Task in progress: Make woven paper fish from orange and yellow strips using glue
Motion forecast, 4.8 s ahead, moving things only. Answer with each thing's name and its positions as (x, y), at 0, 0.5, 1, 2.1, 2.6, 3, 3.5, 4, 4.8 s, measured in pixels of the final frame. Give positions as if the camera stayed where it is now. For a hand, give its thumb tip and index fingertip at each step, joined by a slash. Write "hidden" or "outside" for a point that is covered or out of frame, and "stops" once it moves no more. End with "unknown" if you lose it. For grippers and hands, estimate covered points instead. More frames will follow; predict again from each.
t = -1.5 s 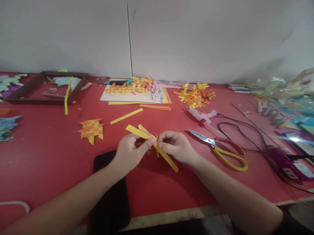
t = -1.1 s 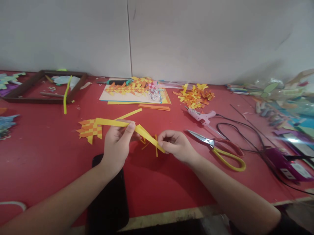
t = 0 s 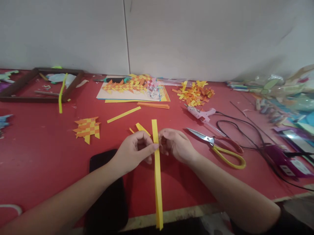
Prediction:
long yellow paper strips: (158, 171) (164, 164) (167, 160) (160, 183) (163, 187) (164, 186) (164, 186) (157, 184) (159, 184)
left hand: (161, 145)/(151, 148) (153, 137)/(148, 130) (152, 139)/(150, 129) (158, 144)/(153, 144) (158, 151)/(154, 152) (157, 149)/(154, 151) (156, 148)/(153, 149) (158, 148)/(153, 152) (155, 142)/(150, 149)
right hand: (160, 133)/(160, 142) (159, 140)/(161, 148) (158, 141)/(158, 151) (157, 142)/(158, 144) (156, 148)/(161, 150) (157, 148)/(161, 150) (157, 147)/(162, 150) (159, 144)/(162, 147) (159, 144)/(164, 148)

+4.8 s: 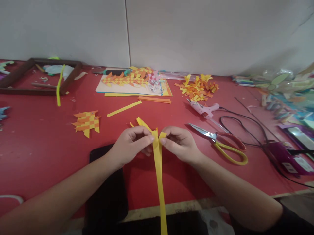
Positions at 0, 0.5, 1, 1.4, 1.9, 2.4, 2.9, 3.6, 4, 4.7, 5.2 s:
long yellow paper strips: (160, 179) (160, 178) (162, 174) (160, 174) (164, 172) (167, 170) (166, 168) (163, 165) (166, 162) (162, 163) (160, 155)
left hand: (156, 137)/(151, 144) (159, 142)/(150, 147) (158, 140)/(152, 147) (158, 141)/(151, 147) (156, 141)/(153, 148) (158, 148)/(155, 150) (159, 143)/(155, 151) (159, 144)/(155, 151) (161, 147)/(157, 156) (162, 151)/(157, 160) (158, 143)/(151, 153)
right hand: (160, 139)/(165, 143) (160, 143)/(163, 147) (161, 138)/(165, 144) (160, 142)/(161, 148) (161, 137)/(162, 143) (161, 144)/(160, 149) (162, 135)/(163, 142) (162, 142)/(164, 147) (163, 138)/(166, 144) (162, 146)/(159, 149) (161, 142)/(160, 145)

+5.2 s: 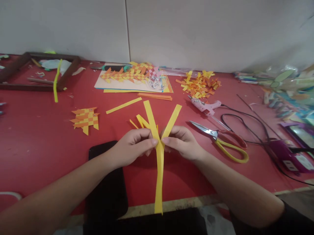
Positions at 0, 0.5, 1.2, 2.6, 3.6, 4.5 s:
long yellow paper strips: (160, 153) (161, 145) (161, 142) (159, 141) (158, 134) (158, 129)
right hand: (162, 139)/(161, 143) (163, 133)/(164, 144) (161, 133)/(163, 140) (159, 140)/(162, 147) (160, 141)/(165, 148) (159, 140)/(165, 148)

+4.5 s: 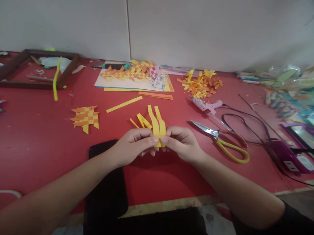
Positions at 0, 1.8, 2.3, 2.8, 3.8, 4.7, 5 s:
long yellow paper strips: (158, 129) (126, 96) (118, 72) (122, 84) (117, 86) stops
V-shaped folded yellow strip: hidden (155, 132) (155, 132) (155, 132) (154, 128) (152, 118) (151, 114)
folded yellow paper strip: (143, 121) (143, 121) (143, 121) (143, 121) (136, 111) (132, 106) (133, 103)
folded yellow paper strip: (134, 123) (134, 123) (134, 123) (134, 123) (126, 123) hidden hidden
left hand: (159, 139)/(158, 149) (129, 98)/(115, 111) (107, 94)/(100, 97) (113, 90)/(109, 90) (156, 137)/(163, 127) (161, 129)/(152, 110) (158, 124)/(149, 106)
right hand: (160, 139)/(166, 147) (163, 128)/(165, 128) (164, 124)/(167, 125) (163, 120)/(164, 124) (151, 97)/(152, 91) (152, 98)/(151, 91) (154, 90)/(154, 87)

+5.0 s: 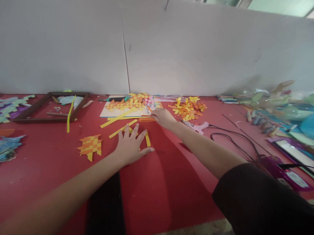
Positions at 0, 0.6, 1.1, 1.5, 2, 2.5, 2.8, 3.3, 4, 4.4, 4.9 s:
orange paper strip: hidden hidden hidden (147, 120) (162, 127) (170, 163) (167, 165) (166, 156) (155, 162) stops
orange paper strip: hidden (138, 130) (151, 165) (148, 182) (148, 177) stops
orange paper strip: hidden (140, 131) (156, 170) (154, 183) (151, 176) stops
left hand: (154, 148)/(146, 131) (133, 124)/(137, 123) (156, 152)/(155, 154) (156, 161)/(150, 164) (147, 154)/(147, 152) (164, 173)/(158, 160) (163, 178)/(159, 164) (162, 174)/(158, 165) (148, 154)/(145, 148) (153, 164)/(150, 147) (154, 160)/(154, 159)
right hand: (149, 117)/(149, 114) (140, 123)/(142, 122) (146, 124)/(146, 119) (146, 120)/(146, 116) (156, 118)/(158, 119) (169, 143)/(175, 147) (169, 144)/(175, 150) (169, 150)/(172, 153) (159, 160)/(161, 154) (154, 164)/(158, 166) (155, 165)/(159, 162)

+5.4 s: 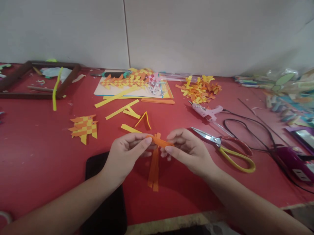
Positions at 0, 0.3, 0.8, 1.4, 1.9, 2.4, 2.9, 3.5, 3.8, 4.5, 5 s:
orange paper strip: (161, 142) (159, 141) (158, 139) (157, 138) (167, 127) stops
orange paper strip: (153, 165) (153, 165) (153, 165) (153, 165) (153, 165) (156, 153) (172, 142) (170, 157) (168, 154) (161, 150) (154, 141)
left hand: (152, 138)/(151, 139) (152, 137)/(150, 140) (152, 137)/(148, 142) (152, 138)/(148, 136) (146, 136)/(145, 135) (150, 138)/(149, 138) (159, 149)/(158, 147) (161, 154)/(151, 155) (161, 154)/(150, 152) (157, 147)/(156, 146) (149, 135)/(144, 137)
right hand: (165, 147)/(169, 142) (167, 145)/(171, 143) (169, 139)/(171, 135) (167, 138)/(170, 136) (158, 145)/(159, 134) (164, 140)/(164, 141) (177, 135)/(173, 127) (159, 170)/(155, 135) (161, 161)/(155, 146) (163, 153)/(153, 152) (163, 149)/(160, 148)

